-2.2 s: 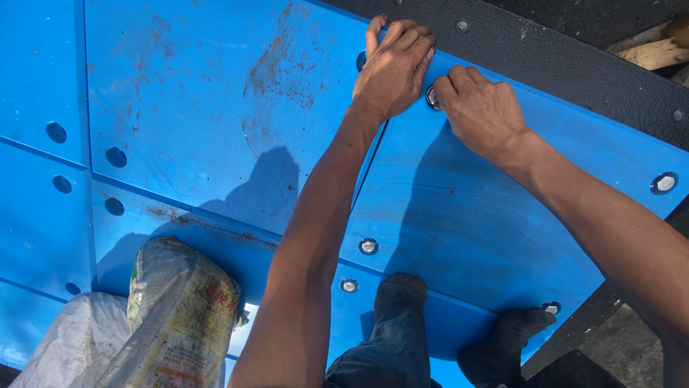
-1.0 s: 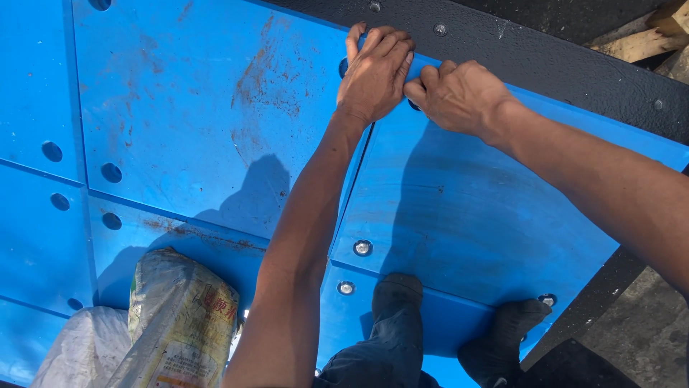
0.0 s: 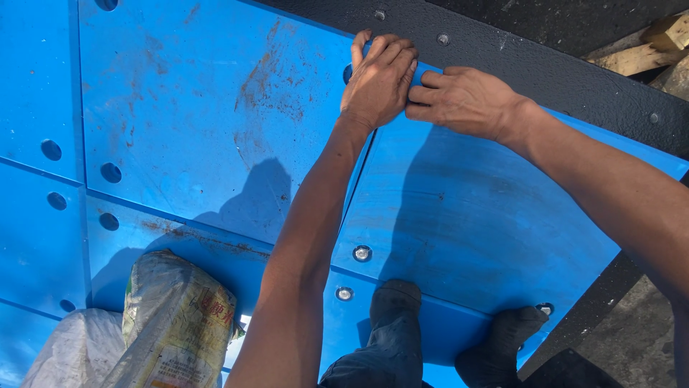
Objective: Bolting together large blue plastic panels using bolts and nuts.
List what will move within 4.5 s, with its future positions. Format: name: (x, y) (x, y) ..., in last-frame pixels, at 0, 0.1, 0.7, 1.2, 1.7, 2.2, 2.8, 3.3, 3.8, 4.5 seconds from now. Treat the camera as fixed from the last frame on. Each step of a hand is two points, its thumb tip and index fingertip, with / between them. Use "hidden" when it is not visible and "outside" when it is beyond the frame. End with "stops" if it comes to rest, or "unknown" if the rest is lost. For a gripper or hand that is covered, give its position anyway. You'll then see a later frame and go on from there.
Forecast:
silver hex bolt: hidden hidden (417, 108) (421, 108) (434, 90) (419, 108) (442, 98) stops
left hand: (415, 63)/(416, 54) (415, 63)/(416, 54) (414, 65)/(414, 56) (418, 59)/(419, 59) (424, 64)/(422, 61) (422, 59)/(417, 56) (426, 58)/(423, 57) (422, 49)/(420, 53) (410, 46)/(412, 50) (410, 34)/(408, 40)
right hand: (431, 109)/(419, 106) (435, 114)/(419, 112) (424, 109)/(418, 104) (424, 103)/(416, 101) (425, 105)/(426, 103) (414, 106)/(424, 102) (646, 140)/(653, 140) (671, 145)/(679, 135) (655, 199)/(685, 184) (611, 237)/(605, 236)

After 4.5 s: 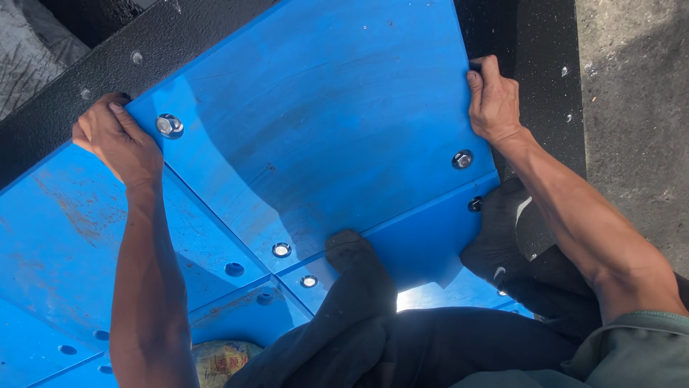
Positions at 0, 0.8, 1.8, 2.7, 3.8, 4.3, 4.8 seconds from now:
silver hex bolt: (168, 126) (168, 126) (174, 120) (180, 122) (187, 114) (188, 123) (190, 130)
left hand: (114, 108)/(131, 105) (137, 108)/(139, 99) (252, 194)/(232, 179) (255, 191)/(235, 176) (258, 193)/(232, 180) (258, 197)/(234, 184) (259, 207)/(241, 196)
right hand: (469, 70)/(471, 70) (483, 66)/(484, 59) (184, 126)/(188, 102) (203, 115)/(189, 103) (197, 117)/(207, 95) (196, 135)/(201, 89) (173, 61)/(141, 68)

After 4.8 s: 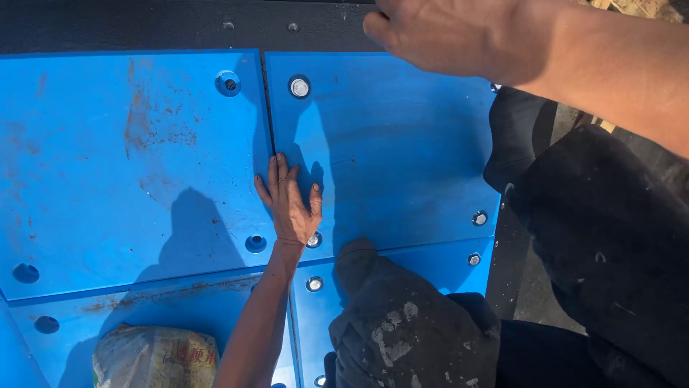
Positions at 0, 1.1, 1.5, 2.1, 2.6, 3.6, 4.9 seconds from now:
silver hex bolt: (299, 87) (324, 99) (343, 76) (381, 115) (375, 133) (367, 130) (470, 54)
metal washer: hidden (301, 121) (315, 110) (372, 140) (365, 144) hidden (476, 51)
left hand: (317, 184)/(300, 167) (298, 145)/(287, 136) (320, 127)/(319, 127) (380, 139)/(366, 144) (371, 149)/(364, 133) (360, 143)/(350, 127) (295, 77)/(295, 73)
right hand: (446, 27)/(412, 17) (329, 105)/(324, 92) (343, 73)/(347, 69) (379, 98)/(376, 106) (387, 135)/(367, 127) (368, 128)/(358, 123) (485, 42)/(474, 43)

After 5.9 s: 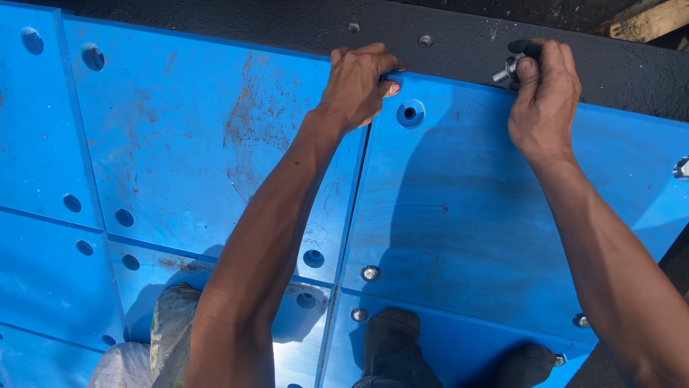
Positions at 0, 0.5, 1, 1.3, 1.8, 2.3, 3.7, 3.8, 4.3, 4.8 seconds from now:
silver hex bolt: (509, 70) (498, 82) (489, 79) (494, 81) (491, 89) (488, 88) (394, 136) (396, 136) (404, 142) (395, 125)
metal washer: (514, 68) (503, 85) (495, 85) (500, 88) (497, 94) (494, 92) hidden hidden hidden hidden
blue plastic panel with rust stains: (215, 151) (215, 151) (215, 151) (204, 152) (209, 142) (209, 144) (206, 158) (206, 158) (210, 151) (212, 136)
left hand: (397, 89)/(403, 72) (397, 95)/(405, 71) (389, 102)/(405, 77) (391, 100)/(405, 76) (406, 93)/(402, 87) (408, 88)/(404, 85) (386, 71)/(385, 61) (387, 72)/(386, 64) (390, 76)/(387, 68) (306, 236)/(302, 227)
right hand: (529, 62)/(523, 60) (517, 77)/(510, 79) (506, 77)/(503, 76) (511, 84)/(507, 84) (507, 92)/(502, 85) (508, 89)/(500, 81) (395, 142)/(400, 131) (398, 144)/(403, 136) (427, 163)/(410, 136) (428, 178)/(433, 160)

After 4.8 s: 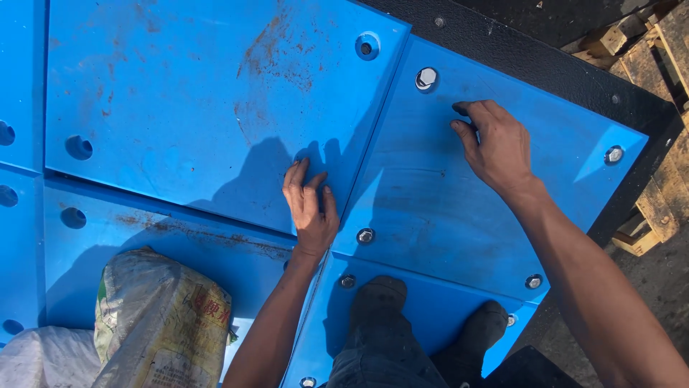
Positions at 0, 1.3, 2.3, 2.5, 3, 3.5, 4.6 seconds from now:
silver hex bolt: (427, 78) (420, 74) (429, 78) (436, 74) (500, 120) (469, 171) (380, 170)
metal washer: hidden hidden (425, 81) (432, 78) (440, 114) (449, 152) hidden
left hand: (324, 187)/(323, 175) (399, 105)/(399, 83) (413, 83)/(420, 66) (419, 80)/(423, 69) (424, 85)/(431, 88) (451, 153)/(449, 147) (367, 217)/(382, 189)
right hand: (453, 128)/(457, 113) (431, 90)/(430, 81) (434, 90)/(447, 78) (446, 88)/(461, 79) (505, 130)/(501, 132) (475, 171)/(457, 163) (396, 168)/(395, 164)

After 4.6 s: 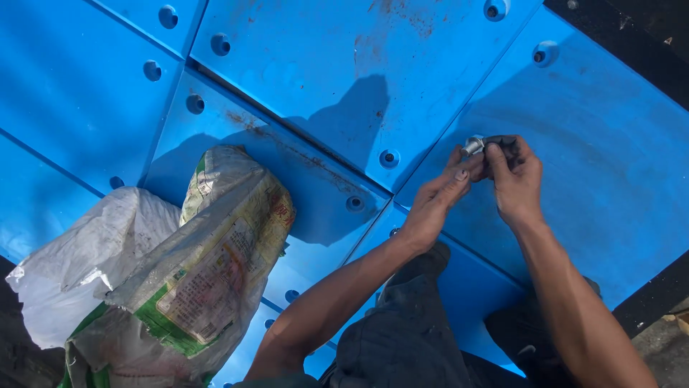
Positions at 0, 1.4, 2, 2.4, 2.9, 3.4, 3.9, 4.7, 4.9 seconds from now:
silver hex bolt: (474, 145) (609, 43) (581, 55) (551, 68) (512, 84) hidden hidden hidden hidden
green and yellow printed woven sack: (194, 280) (194, 280) (112, 347) (239, 266) (202, 280) (189, 285) (146, 317) (158, 316) (158, 316)
left hand: (460, 175)/(476, 158) (339, 219)/(349, 217) (153, 362)/(159, 350) (282, 243)/(275, 222) (278, 246)/(286, 221) (212, 300)/(211, 279) (169, 326)/(153, 318) (184, 326)/(133, 327) (183, 326)/(138, 326)
right hand: (491, 147)/(490, 144) (608, 49)/(622, 48) unknown

